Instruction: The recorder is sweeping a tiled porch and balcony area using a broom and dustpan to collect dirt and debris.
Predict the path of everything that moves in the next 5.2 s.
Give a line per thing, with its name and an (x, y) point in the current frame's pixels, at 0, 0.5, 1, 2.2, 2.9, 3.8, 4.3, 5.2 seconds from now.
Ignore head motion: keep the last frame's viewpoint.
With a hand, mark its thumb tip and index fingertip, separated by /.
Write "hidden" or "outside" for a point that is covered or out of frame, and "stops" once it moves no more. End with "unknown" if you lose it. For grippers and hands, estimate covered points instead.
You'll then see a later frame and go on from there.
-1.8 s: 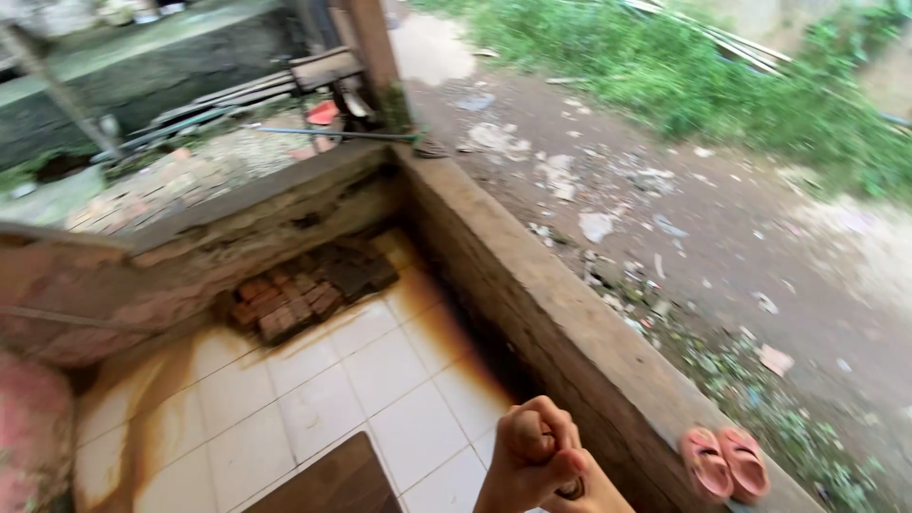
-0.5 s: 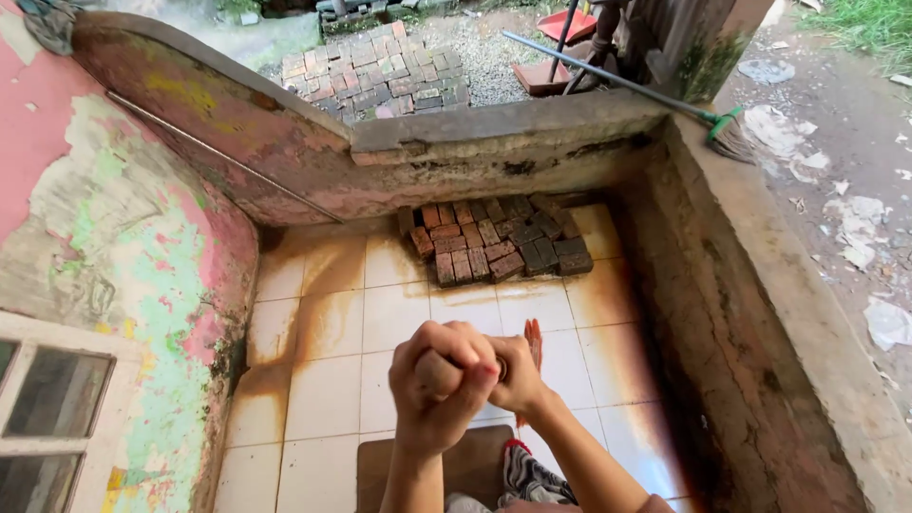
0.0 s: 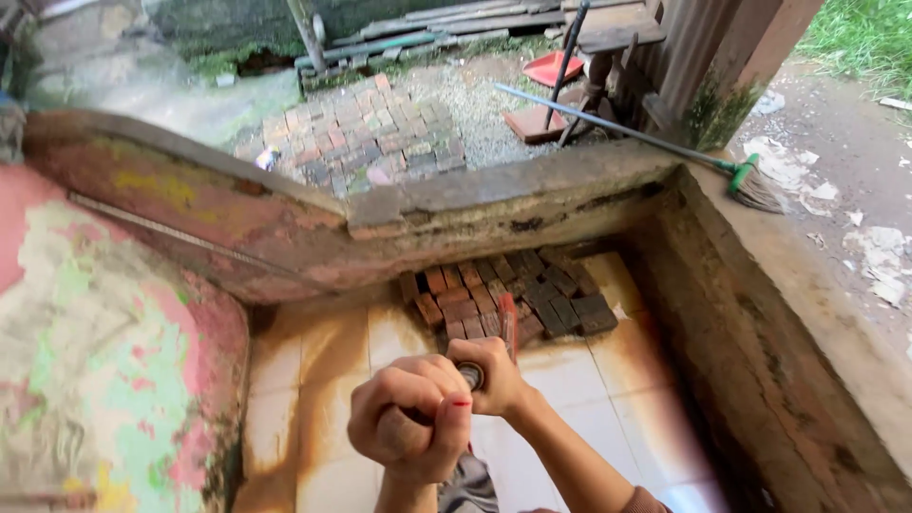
broom with red-brown grip and bristles: (473, 373) (449, 143) (517, 43) (583, 32) (595, 43) (621, 18) (632, 113) (518, 428)
brown dustpan with long black handle: (537, 123) (537, 123) (537, 123) (536, 112) (538, 120) (602, 62) (635, 187) (669, 445)
left hand: (460, 384)/(437, 407) (411, 90)/(398, 62) outside (574, 29)/(579, 18) (556, 33)/(552, 28) outside outside (724, 322)/(756, 336)
right hand: (440, 395)/(462, 376) (443, 173)/(452, 170) (510, 72)/(516, 76) (576, 30)/(578, 40) (588, 39)/(589, 47) (617, 9)/(617, 17) (646, 99)/(638, 106) (534, 481)/(517, 452)

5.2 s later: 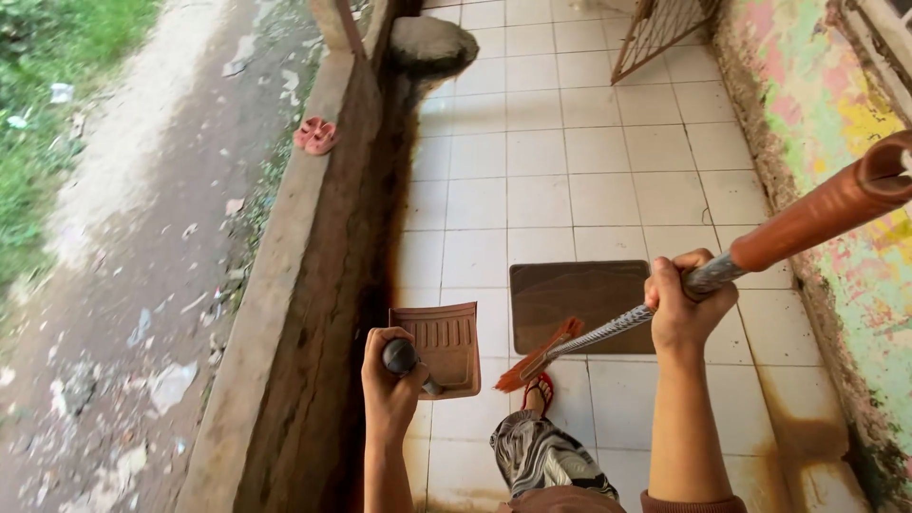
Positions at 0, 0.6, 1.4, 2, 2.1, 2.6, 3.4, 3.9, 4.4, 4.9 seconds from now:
broom with red-brown grip and bristles: (663, 304) (674, 96) outside outside outside outside outside outside outside outside
brown dustpan with long black handle: (435, 351) (489, 189) (545, 104) (580, 62) (579, 51) (537, 10) outside outside outside outside
left hand: (418, 370)/(410, 343) (480, 145)/(472, 127) (541, 37)/(550, 26) (562, 7)/(565, 1) outside outside outside outside outside outside
right hand: (659, 260)/(670, 282) (666, 77)/(672, 86) outside outside outside outside outside outside outside outside

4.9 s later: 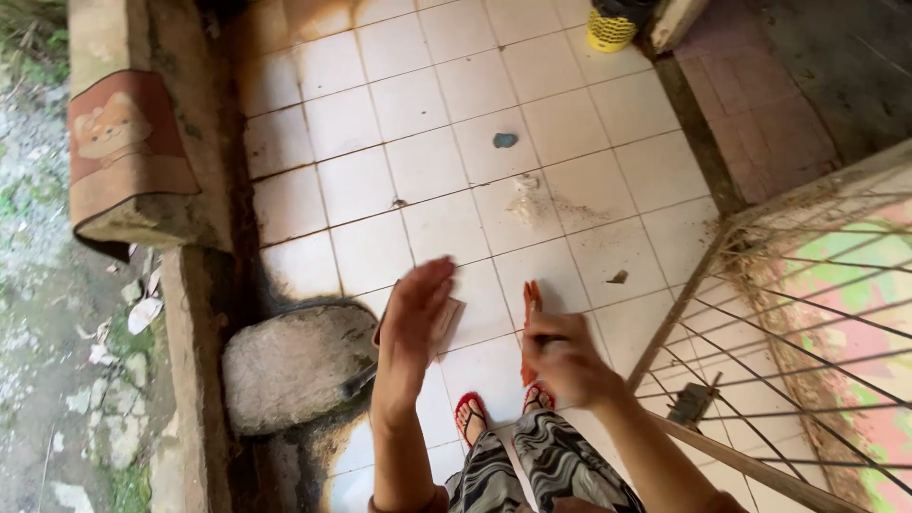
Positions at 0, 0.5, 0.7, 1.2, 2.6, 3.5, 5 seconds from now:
broom with red-brown grip and bristles: (542, 342) (649, 323) (655, 295) (747, 229) (797, 159) (689, 134) outside
left hand: (416, 320)/(433, 264) (646, 314)/(619, 326) (696, 314)/(680, 320) (782, 201)/(772, 197) (829, 149)/(818, 138) (771, 104)/(766, 90) outside
right hand: (524, 339)/(535, 346) (593, 330)/(612, 326) (590, 301)/(605, 295) (680, 244)/(690, 244) (727, 191)/(736, 189) (614, 172)/(620, 172) (782, 14)/(792, 11)

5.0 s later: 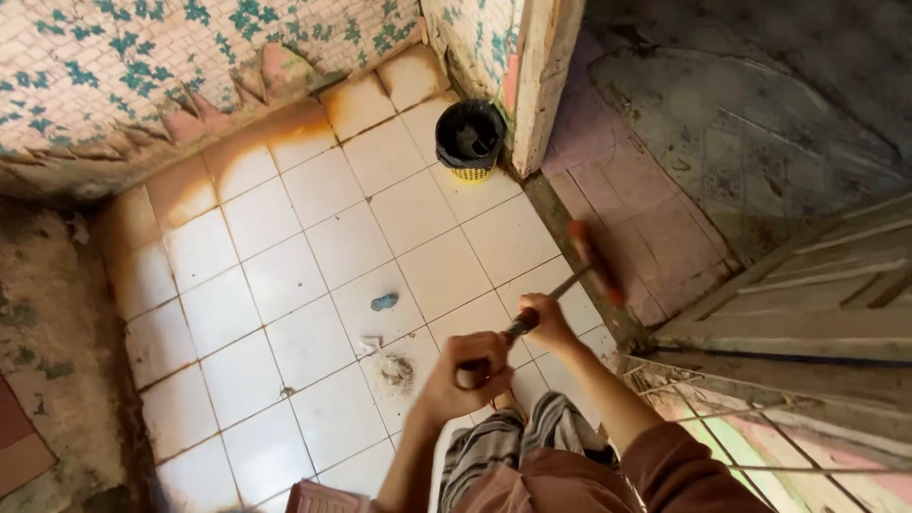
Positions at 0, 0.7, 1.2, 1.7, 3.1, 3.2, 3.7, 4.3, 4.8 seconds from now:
broom with red-brown grip and bristles: (530, 316) (488, 154) (403, 119) (443, 85) (287, 43) (287, 48) outside outside outside
left hand: (508, 372)/(484, 371) (459, 149)/(434, 155) (454, 105)/(434, 92) (420, 46)/(403, 50) outside (231, 10)/(212, 10) outside outside outside
right hand: (519, 319)/(527, 317) (475, 193)/(485, 190) (411, 173)/(427, 172) (434, 138)/(442, 135) (310, 111)/(311, 103) (313, 111)/(316, 105) (213, 37)/(222, 30) (245, 39)/(256, 36) outside

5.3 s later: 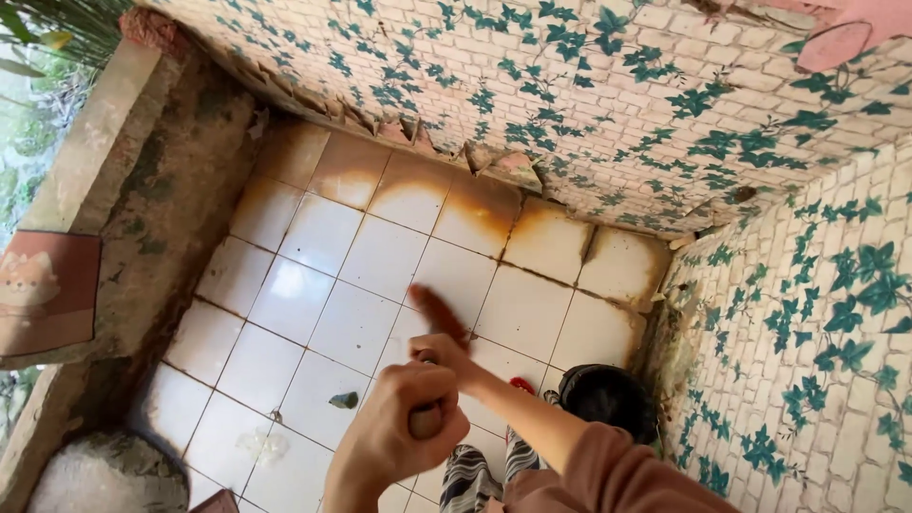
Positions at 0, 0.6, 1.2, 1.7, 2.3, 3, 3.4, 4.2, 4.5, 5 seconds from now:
broom with red-brown grip and bristles: (429, 356) (469, 304) (284, 351) (289, 239) (160, 136) (24, 106) (82, 116) outside outside outside
left hand: (446, 418)/(427, 420) (440, 371)/(431, 379) (245, 405)/(197, 416) (221, 262)/(199, 275) (60, 110)/(42, 124) outside outside outside outside outside
right hand: (412, 366)/(422, 364) (475, 308)/(471, 299) (299, 371)/(303, 363) (323, 264)/(327, 253) (223, 177)/(216, 164) (91, 169)/(90, 160) (148, 161)/(146, 151) (36, 71)/(33, 61) (3, 64)/outside outside

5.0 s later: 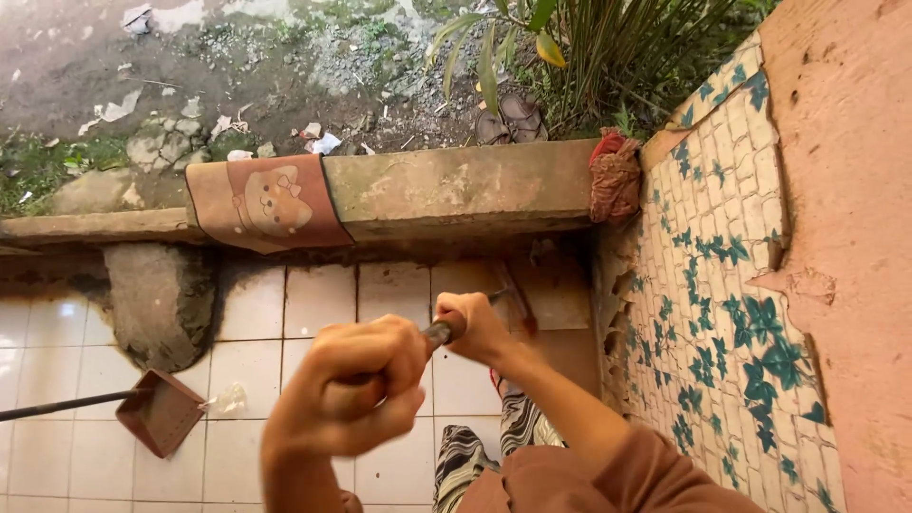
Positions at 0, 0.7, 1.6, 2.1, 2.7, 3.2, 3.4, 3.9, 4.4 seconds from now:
broom with red-brown grip and bristles: (449, 326) (477, 318) (487, 332) (473, 336) (326, 423) (469, 336) (467, 348) (422, 359) (428, 368)
left hand: (410, 390)/(378, 387) (423, 378)/(393, 381) (460, 381)/(437, 386) (436, 394)/(420, 398) outside (439, 387)/(418, 396) (406, 425)/(381, 432) (422, 427)/(399, 431) (372, 443)/(355, 455)
right hand: (438, 329)/(444, 319) (469, 318)/(478, 310) (473, 320)/(490, 314) (472, 330)/(479, 321) (319, 425)/(329, 408) (459, 333)/(470, 326) (456, 331)/(468, 330) (409, 355)/(422, 344) (438, 359)/(442, 352)

